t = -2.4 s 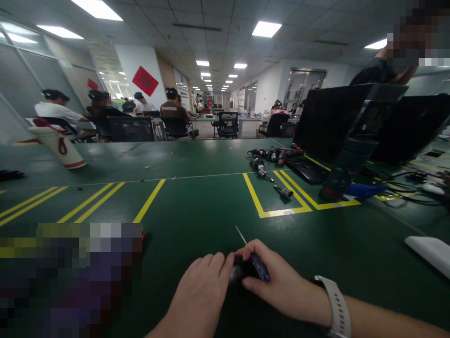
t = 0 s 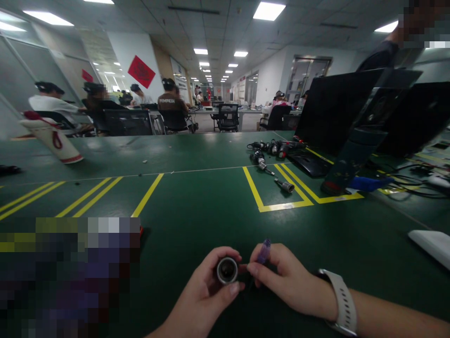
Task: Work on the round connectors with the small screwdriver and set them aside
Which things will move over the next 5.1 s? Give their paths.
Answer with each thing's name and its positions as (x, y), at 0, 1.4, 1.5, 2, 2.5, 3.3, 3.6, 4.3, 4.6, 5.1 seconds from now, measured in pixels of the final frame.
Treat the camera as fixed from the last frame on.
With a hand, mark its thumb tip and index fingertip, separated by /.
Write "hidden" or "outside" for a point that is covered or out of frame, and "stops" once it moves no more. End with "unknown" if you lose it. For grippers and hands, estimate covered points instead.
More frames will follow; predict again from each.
small purple-handled screwdriver: (262, 256) (267, 248) (274, 249) (263, 305) (257, 314) (265, 252) (263, 243) (268, 296) (264, 311) (260, 318)
round metal connector: (226, 269) (215, 257) (216, 258) (218, 265) (218, 271) (215, 259) (216, 257) (222, 270) stops
left hand: (242, 285)/(239, 260) (220, 265)/(225, 241) (221, 264)/(225, 241) (225, 268)/(229, 250) (225, 267)/(232, 256) (218, 262)/(223, 246) (217, 257)/(220, 240) (227, 262)/(231, 256) stops
right hand: (248, 266)/(253, 280) (261, 239)/(261, 252) (269, 244)/(265, 257) (253, 305)/(240, 301) (245, 323)/(235, 322) (250, 255)/(253, 268) (257, 232)/(258, 246) (254, 297)/(237, 291) (251, 313)/(234, 308) (251, 318)/(239, 311)

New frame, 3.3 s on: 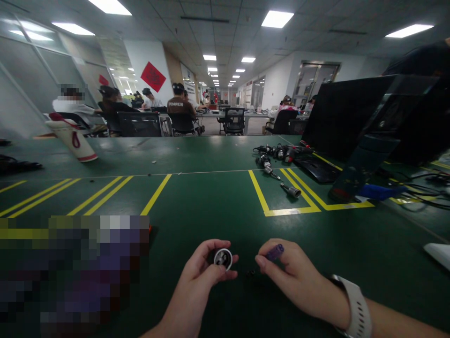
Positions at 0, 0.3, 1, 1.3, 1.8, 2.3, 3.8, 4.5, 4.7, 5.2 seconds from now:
small purple-handled screwdriver: (271, 255) (270, 247) (275, 298) (271, 313) (267, 319) (292, 259) (276, 302) (276, 267) (273, 282) (268, 315)
round metal connector: (222, 259) (223, 257) (230, 270) (227, 271) (228, 272) (229, 271) (232, 270) (231, 271) (231, 270) (229, 268)
left hand: (224, 262)/(229, 247) (224, 258)/(226, 241) (234, 263)/(237, 257) (231, 263)/(238, 260) (232, 266)/(237, 261) (233, 267)/(234, 258) (235, 270)/(240, 251) (231, 276)/(240, 251) (230, 272)/(239, 249) (230, 272)/(236, 247)
right hand: (257, 258)/(259, 271) (264, 235)/(264, 249) (261, 298)/(245, 290) (258, 314)/(242, 307) (258, 318)/(246, 310) (274, 260)/(276, 279) (262, 300)/(248, 296) (263, 268)/(257, 283) (262, 283)/(250, 288) (256, 310)/(243, 308)

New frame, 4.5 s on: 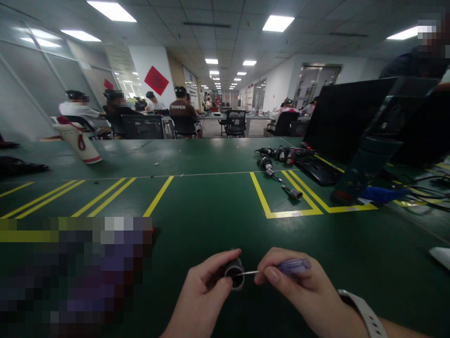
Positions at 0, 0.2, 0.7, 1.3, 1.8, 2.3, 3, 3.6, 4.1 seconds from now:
small purple-handled screwdriver: (278, 269) (276, 284) (271, 317) (274, 256) (275, 282) (275, 262) (277, 279) (277, 291) (276, 301)
round metal connector: (234, 273) (234, 272) (232, 269) (231, 258) (234, 264) (233, 257) (229, 260) (230, 264) (228, 266)
left hand: (234, 278)/(243, 253) (232, 274)/(241, 251) (233, 274)/(238, 249) (234, 266)/(231, 244) (234, 269)/(230, 257) (232, 268)/(227, 255) (232, 260)/(232, 251) (232, 260)/(234, 255) (232, 260)/(233, 257)
right hand: (266, 269)/(260, 285) (265, 285)/(253, 289) (259, 312)/(246, 310) (264, 257)/(258, 257) (265, 282)/(254, 279) (262, 259)/(257, 261) (261, 277)/(252, 281) (263, 289)/(247, 284) (268, 296)/(245, 291)

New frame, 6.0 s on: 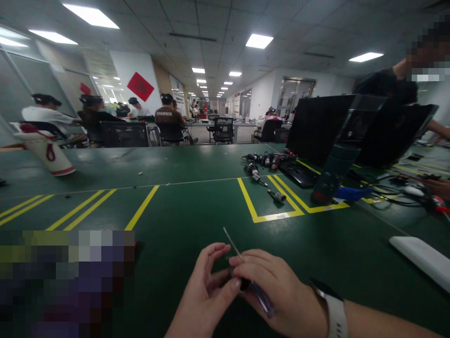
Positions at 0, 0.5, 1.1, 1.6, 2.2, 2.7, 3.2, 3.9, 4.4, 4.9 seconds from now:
small purple-handled screwdriver: (252, 284) (273, 204) hidden hidden (232, 271) (249, 266) (247, 278) (244, 274) (245, 244) (246, 237)
round metal connector: (238, 279) (263, 200) (260, 203) stops
round metal connector: (257, 177) (257, 177) (257, 177) (250, 174) (202, 256) (201, 275) (204, 278) (202, 279) (208, 247) (209, 237)
left hand: (236, 275)/(224, 251) (231, 287)/(229, 264) (231, 293)/(233, 272) (231, 295)/(237, 276) (216, 258)/(220, 249) (221, 271)/(213, 281) (217, 271)/(211, 283) (219, 272)/(211, 285) (228, 245)/(221, 253) (228, 240)/(221, 247)
right hand: (245, 289)/(231, 277) (266, 207)/(264, 201) (257, 182)/(258, 178) (254, 181)/(256, 177) (224, 291)/(219, 280) (243, 270)/(241, 270) (236, 283)/(238, 290) (238, 272)/(240, 282) (230, 248)/(237, 253) (234, 234)/(243, 248)

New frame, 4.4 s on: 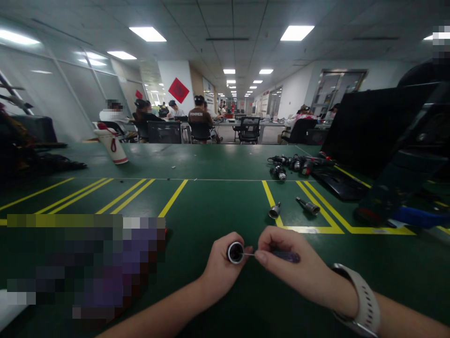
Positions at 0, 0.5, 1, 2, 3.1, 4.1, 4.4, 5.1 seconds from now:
small purple-handled screwdriver: (273, 254) (273, 246) (275, 246) (277, 240) (280, 249) (280, 253) (282, 259) (281, 258)
right hand: (256, 256)/(263, 263) (260, 241)/(269, 258) (261, 238)/(268, 255) (264, 228)/(273, 248) (266, 238)/(272, 258) (266, 242)/(271, 264) (269, 249)/(276, 272) (268, 249)/(274, 272)

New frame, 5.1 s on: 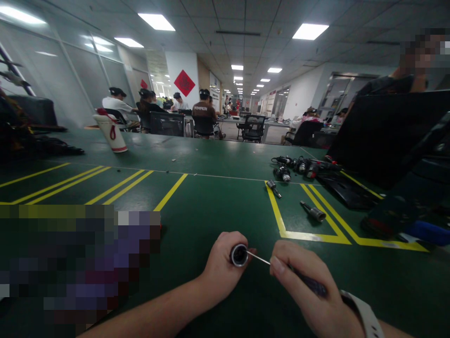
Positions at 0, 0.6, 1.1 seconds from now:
small purple-handled screwdriver: (289, 272) (285, 259) (280, 254)
right hand: (274, 260)/(279, 288) (272, 246)/(274, 270) (269, 240)/(274, 263)

